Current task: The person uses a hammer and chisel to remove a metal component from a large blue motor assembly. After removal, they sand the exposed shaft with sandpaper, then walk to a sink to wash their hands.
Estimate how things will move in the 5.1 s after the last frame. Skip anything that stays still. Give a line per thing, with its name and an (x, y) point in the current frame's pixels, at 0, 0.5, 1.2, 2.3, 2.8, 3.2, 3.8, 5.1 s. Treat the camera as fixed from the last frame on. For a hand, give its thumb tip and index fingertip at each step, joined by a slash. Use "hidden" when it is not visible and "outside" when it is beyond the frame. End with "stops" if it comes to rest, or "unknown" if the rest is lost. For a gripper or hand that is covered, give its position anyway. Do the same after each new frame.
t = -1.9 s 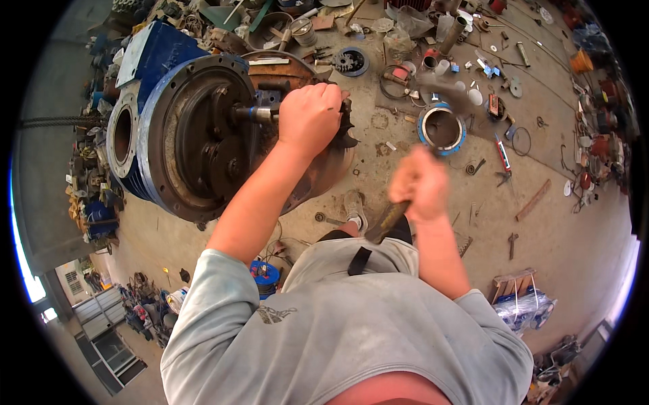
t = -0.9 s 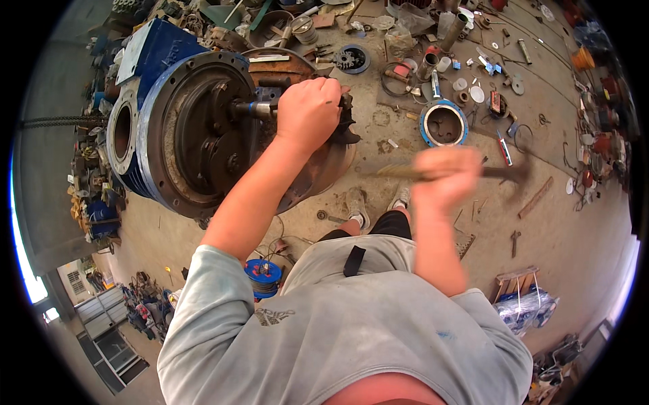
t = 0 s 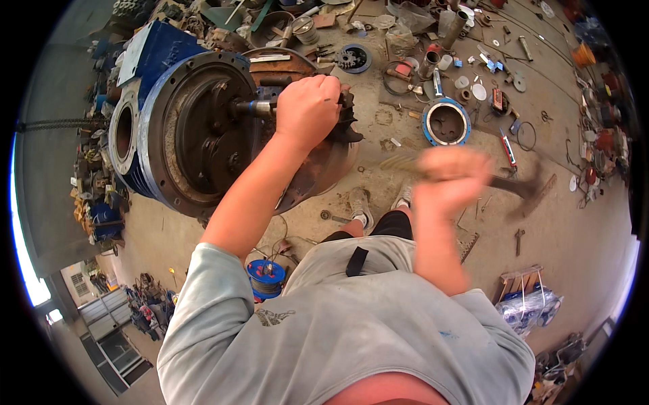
claw hammer with dark handle: (477, 179) (393, 157) (443, 177) (498, 252) (503, 208) (499, 138) (483, 148) (424, 120)
dark steel chisel: hidden hidden (371, 132) (298, 145) (314, 136) (320, 143) hidden (344, 102)
left hand: (332, 98)/(334, 90) (332, 97)/(333, 90) (357, 124)/(364, 120) (280, 119)/(304, 97) (289, 112)/(305, 103) (286, 102)/(295, 115) (283, 105)/(290, 118) (337, 100)/(332, 97)
right hand: (482, 153)/(462, 177) (373, 154)/(377, 181) (426, 170)/(429, 193) (486, 265)/(491, 277) (501, 226)/(506, 236) (495, 149)/(501, 157) (483, 157)/(490, 164) (409, 115)/(416, 138)

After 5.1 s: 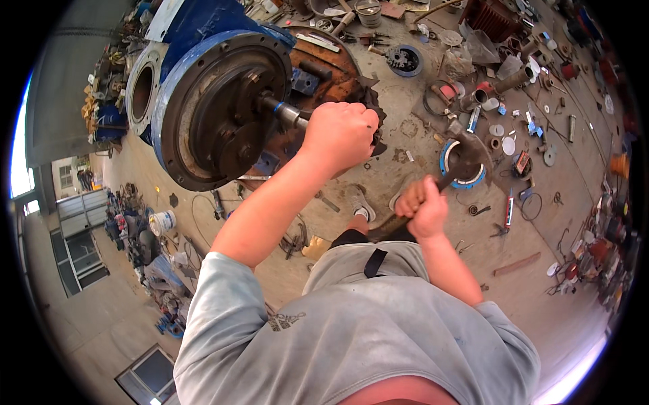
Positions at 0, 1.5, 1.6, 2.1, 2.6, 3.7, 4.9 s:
claw hammer with dark handle: (438, 186) (421, 200) (418, 194) (399, 195) (417, 206) (424, 246) (469, 272)
dark steel chisel: (373, 139) hidden hidden (379, 128) (362, 158) (357, 159) (389, 203)
left hand: (368, 132)/(364, 129) (368, 133)/(361, 123) (369, 132)/(363, 120) (369, 133)/(363, 123) (371, 144)/(356, 147) (363, 140)/(349, 142) (382, 201)/(384, 190)
right hand: (428, 175)/(422, 199) (404, 194)/(402, 215) (400, 187)/(398, 209) (383, 189)/(389, 209) (399, 203)/(399, 224) (401, 223)/(386, 241) (464, 269)/(460, 275)

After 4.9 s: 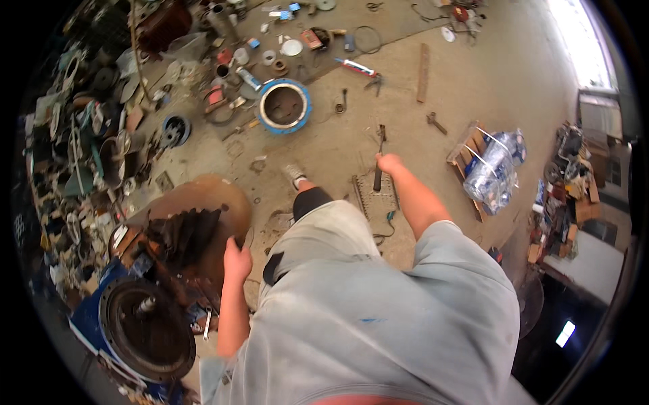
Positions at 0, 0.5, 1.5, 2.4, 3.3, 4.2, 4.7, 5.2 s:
claw hammer with dark handle: (380, 154) (332, 97) stops
dark steel chisel: (246, 241) (275, 171) (334, 133) stops
left hand: (244, 246)/(238, 237) (283, 190)/(267, 169) (247, 298)/(245, 293) (234, 307)/(231, 302) (229, 307)/(228, 303) (251, 330)/(248, 327) (248, 316)/(244, 312) (246, 315)/(244, 310)
right hand: (376, 156)/(384, 159) (274, 175)/(280, 181) (234, 176)/(243, 174) (162, 298)/(164, 291) (160, 297)/(163, 290) (160, 295)/(161, 289) (161, 292)/(156, 283) (143, 269)/(164, 293)

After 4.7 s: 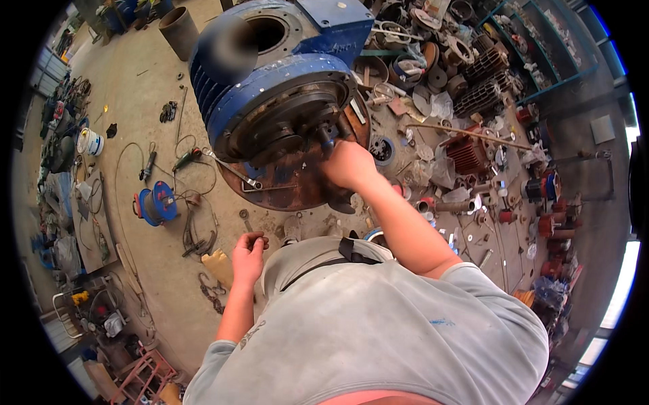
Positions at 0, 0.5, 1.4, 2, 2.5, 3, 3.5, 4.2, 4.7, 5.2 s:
folding stool with woven seat: hidden hidden hidden hidden (335, 317) (335, 317) (335, 317) (325, 327) (331, 359) (331, 359)
left hand: (260, 239)/(262, 234) (268, 243)/(270, 239) (313, 203)/(320, 200) (327, 160)/(340, 160) (324, 154)/(330, 166) (325, 224)/(324, 219) (289, 240)/(288, 237) (280, 247)/(278, 248) (287, 245)/(284, 245) (280, 246)/(278, 246)
right hand: (326, 160)/(336, 159) (355, 151)/(329, 169) (409, 209)/(401, 211) (400, 292)/(392, 294) (400, 273)/(393, 276) (344, 321)/(340, 323) (317, 332)/(324, 342) (327, 343)/(317, 348) (302, 310)/(300, 312) (295, 298)/(295, 296)

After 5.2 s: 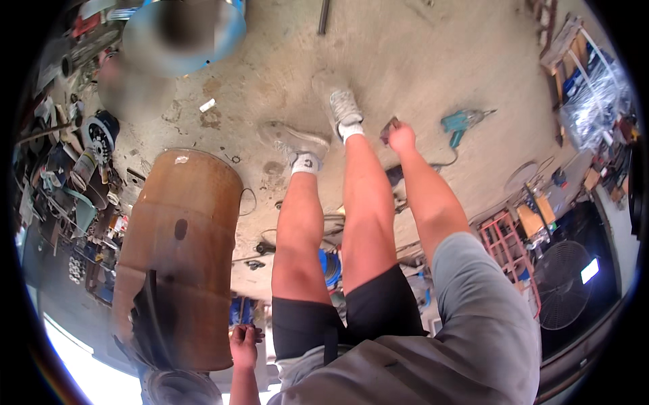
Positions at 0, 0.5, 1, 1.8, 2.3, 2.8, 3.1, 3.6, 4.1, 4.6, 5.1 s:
purple-backed sandpaper strip: (389, 130) (368, 297) outside (249, 377) (223, 383) (231, 371) (208, 394) (169, 402) (167, 390) stops
left hand: (250, 328)/(252, 329) (270, 385)/(239, 372) (213, 397)/(199, 391) (255, 379)/(248, 374) (230, 380)/(223, 376) (241, 375)/(235, 370) (216, 397)/(215, 393) outside (181, 391)/(184, 392) stops
right hand: (390, 127)/(390, 121) (371, 320)/(347, 303) outside/(171, 403) (172, 384)/(170, 387) (159, 376)/(154, 371) (169, 390)/(170, 393) (153, 387)/(170, 396) (155, 396)/(151, 390) (153, 378)/(153, 374) stops

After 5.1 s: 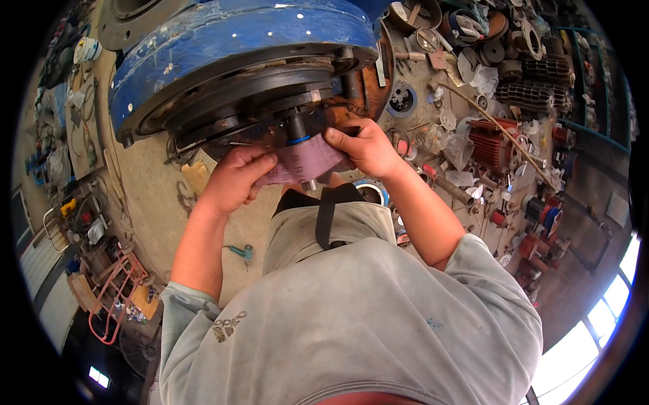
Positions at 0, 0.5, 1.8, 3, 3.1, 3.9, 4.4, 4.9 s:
left hand: (275, 155)/(275, 172) (270, 159)/(272, 172) (271, 153)/(277, 164) (274, 153)/(276, 163) (277, 155)/(279, 164) (270, 153)/(270, 154) (271, 151)/(271, 154) (276, 153)/(277, 155)
right hand: (330, 130)/(332, 146) (323, 131)/(326, 149) (325, 133)/(324, 148) (325, 133)/(322, 140) (327, 131)/(324, 138) (325, 133)/(323, 137) (320, 136)/(327, 144) (320, 145)/(328, 152)

